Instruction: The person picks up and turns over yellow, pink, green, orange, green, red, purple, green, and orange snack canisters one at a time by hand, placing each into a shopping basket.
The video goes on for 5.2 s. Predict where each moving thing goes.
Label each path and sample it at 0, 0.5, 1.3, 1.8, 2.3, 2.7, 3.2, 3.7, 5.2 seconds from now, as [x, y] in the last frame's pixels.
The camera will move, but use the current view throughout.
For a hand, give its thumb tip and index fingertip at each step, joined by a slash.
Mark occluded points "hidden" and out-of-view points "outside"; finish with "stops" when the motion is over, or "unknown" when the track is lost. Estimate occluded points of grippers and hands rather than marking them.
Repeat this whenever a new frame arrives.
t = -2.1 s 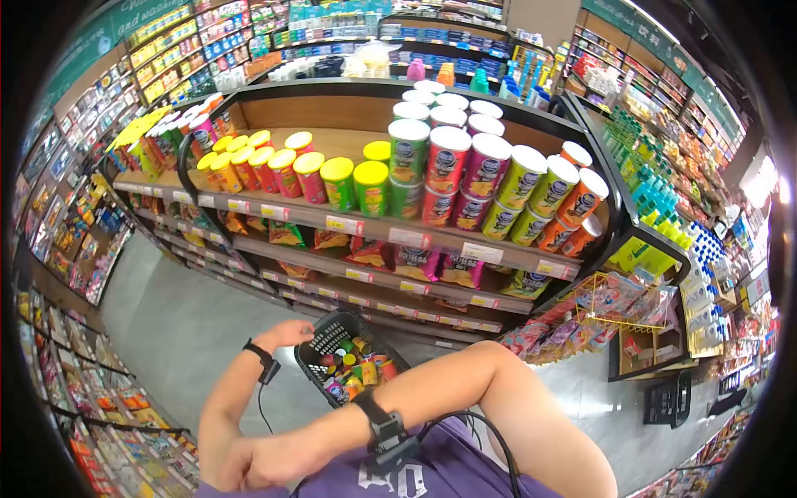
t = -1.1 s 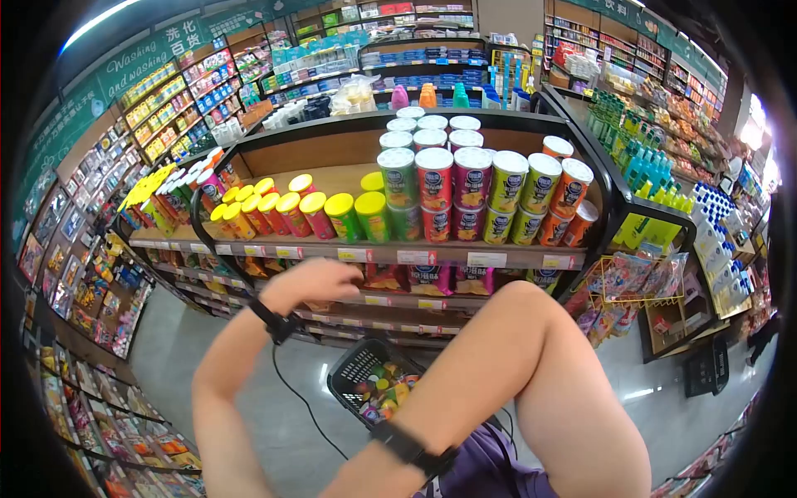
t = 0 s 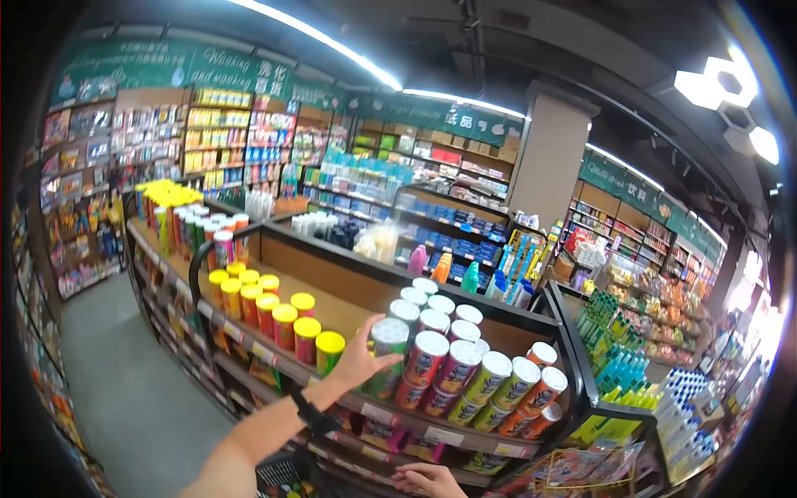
green snack canister with white lid: [387, 349] [272, 429] [226, 471] [289, 471] [288, 480] [277, 469] hidden hidden hidden
green snack canister with white lid: [423, 289] [423, 289] [423, 289] [423, 289] [423, 289] [423, 289] [423, 289] [423, 289] [437, 270]
left hand: [401, 358]/[384, 316] [254, 424]/[276, 406] [192, 451]/[224, 445] [270, 496]/[277, 496] outside outside [247, 451]/[260, 455] [256, 454]/[268, 457] [252, 465]/[265, 466]
right hand: [408, 473]/[398, 469] [368, 481]/[367, 479] [307, 484]/[305, 482] [289, 472]/[292, 474] [293, 491]/[300, 482] [294, 485]/[295, 485] [307, 446]/[306, 442] [430, 288]/[432, 282] [436, 259]/[447, 242]

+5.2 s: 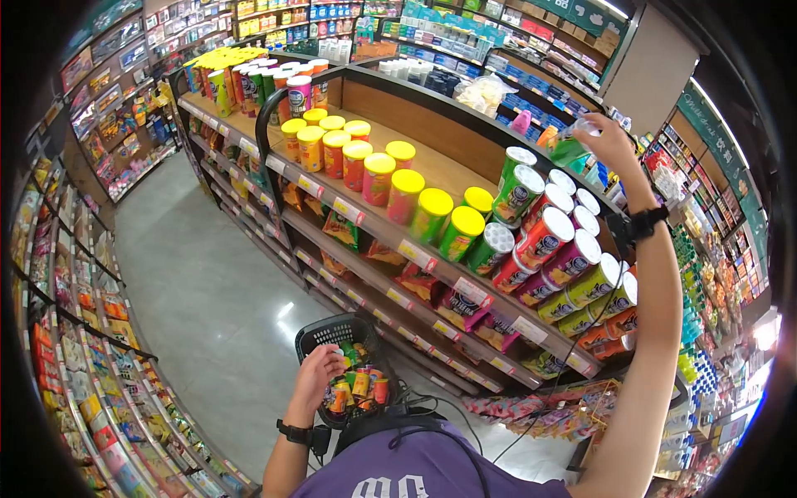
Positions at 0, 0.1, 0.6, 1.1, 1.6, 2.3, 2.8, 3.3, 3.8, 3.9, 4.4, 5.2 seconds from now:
green snack canister with white lid: [574, 144] [584, 145] [547, 222] [371, 344] [348, 352] [324, 360] [315, 346] [318, 340] [301, 346] [302, 343] [302, 352] [314, 351]
left hand: [323, 349]/[336, 349] [321, 351]/[336, 352] [338, 360]/[344, 350] [381, 373]/[366, 322] [311, 340]/[359, 333] [288, 352]/[335, 342] [314, 362]/[289, 344] [337, 361]/[296, 334] [306, 370]/[277, 339] [307, 371]/[279, 338] [312, 378]/[287, 348] [323, 371]/[303, 347]
right hand: [575, 132]/[584, 117] [589, 136]/[598, 118] [572, 248]/[588, 196] [385, 352]/[382, 307] [381, 375]/[367, 344] [369, 374]/[344, 354] [342, 361]/[318, 331] [338, 374]/[314, 337] [317, 384]/[299, 343] [314, 385]/[297, 345] [321, 388]/[297, 350] [333, 380]/[312, 344]

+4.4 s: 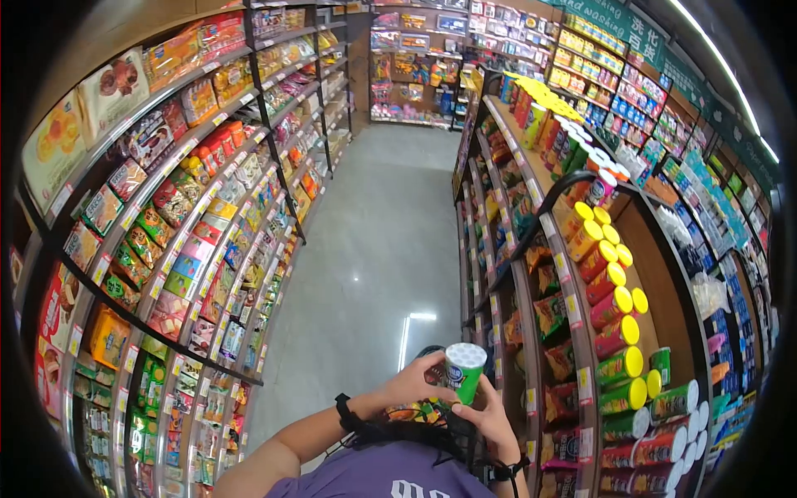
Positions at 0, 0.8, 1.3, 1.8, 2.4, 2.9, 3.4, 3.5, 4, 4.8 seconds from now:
green snack canister with white lid: [462, 373] [468, 379] [474, 383] [461, 402] [436, 397] hidden hidden hidden hidden hidden
green snack canister with white lid: [660, 365] [660, 365] [660, 365] [660, 365] [660, 365] [660, 365] [660, 365] [660, 365] [660, 365] [676, 332]
left hand: [454, 397]/[458, 362] [462, 400]/[464, 371] [460, 389]/[464, 371] [392, 363]/[399, 370] [360, 390]/[363, 397] [397, 348]/[402, 353] [449, 326]/[454, 333] [447, 329]/[451, 336] [404, 336]/[411, 341] [406, 335]/[418, 336]
right hand: [452, 409]/[465, 370] [461, 411]/[473, 376] [467, 400]/[474, 377] [454, 401]/[457, 405] [435, 396]/[443, 392] [458, 413]/[458, 411] [586, 401]/[591, 389] [623, 373]/[630, 359] [668, 336]/[669, 335] [676, 320]/[686, 310]

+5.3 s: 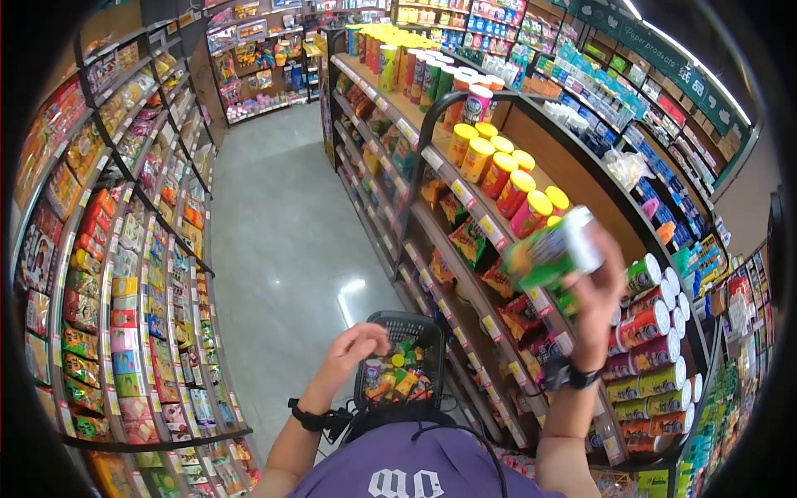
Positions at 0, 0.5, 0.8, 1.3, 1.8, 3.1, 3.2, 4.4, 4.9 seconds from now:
green snack canister with white lid: [550, 251] [424, 351] [376, 344] [364, 351] [366, 351] [457, 352] [443, 352] [391, 352] hidden
left hand: [373, 345]/[383, 334] [418, 377]/[412, 336] [362, 341]/[389, 327] [334, 341]/[385, 338] [331, 338]/[388, 340] [424, 398]/[435, 358] [425, 395]/[435, 356] [327, 416]/[340, 425] [330, 390]/[340, 395]
right hand: [562, 276]/[587, 228] [440, 363]/[453, 312] [434, 371]/[426, 343] [428, 394]/[415, 367] [430, 388]/[418, 365] [481, 352]/[438, 331] unknown

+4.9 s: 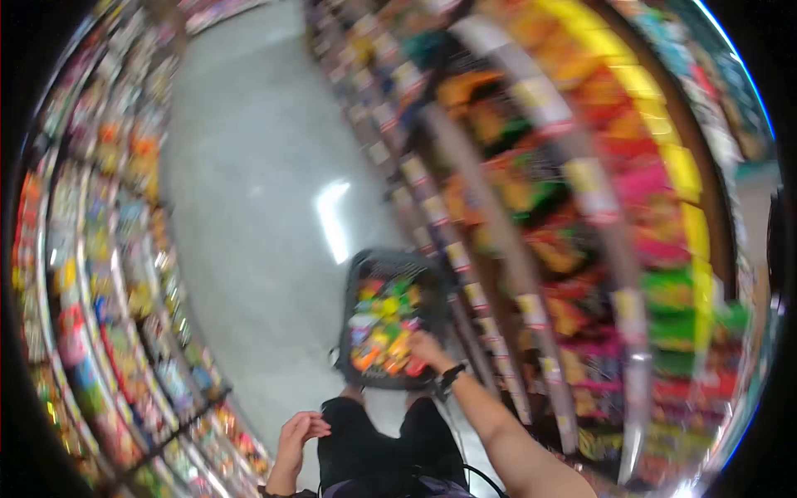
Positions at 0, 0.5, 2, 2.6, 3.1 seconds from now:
green snack canister with white lid: [730, 322] [730, 322] hidden hidden [440, 472]
left hand: [305, 417]/[320, 416] [437, 411]/[449, 403] unknown
right hand: [406, 342]/[407, 339] [597, 426]/[595, 411] unknown

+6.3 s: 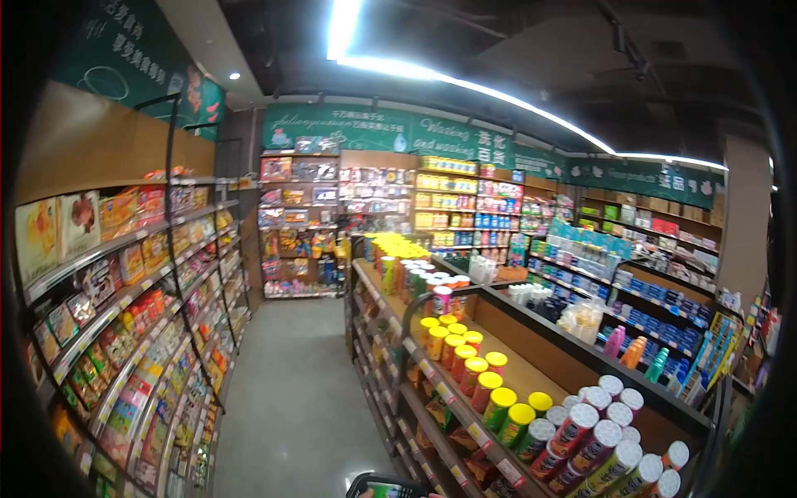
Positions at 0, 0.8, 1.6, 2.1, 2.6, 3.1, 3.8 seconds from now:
green snack canister with white lid: hidden outside [373, 449] [406, 454] [408, 450] [396, 443] [344, 450]
left hand: outside [209, 490]/[233, 494] [351, 446]/[361, 435] [370, 460]/[380, 450] [368, 462]/[376, 457] [363, 453]/[371, 446] [326, 431]/[356, 439]
right hand: outside/[427, 496] [357, 486]/[355, 491] [369, 451]/[377, 442] [423, 445]/[400, 445] [427, 442]/[400, 440] [422, 436]/[396, 432] [411, 449]/[385, 445]

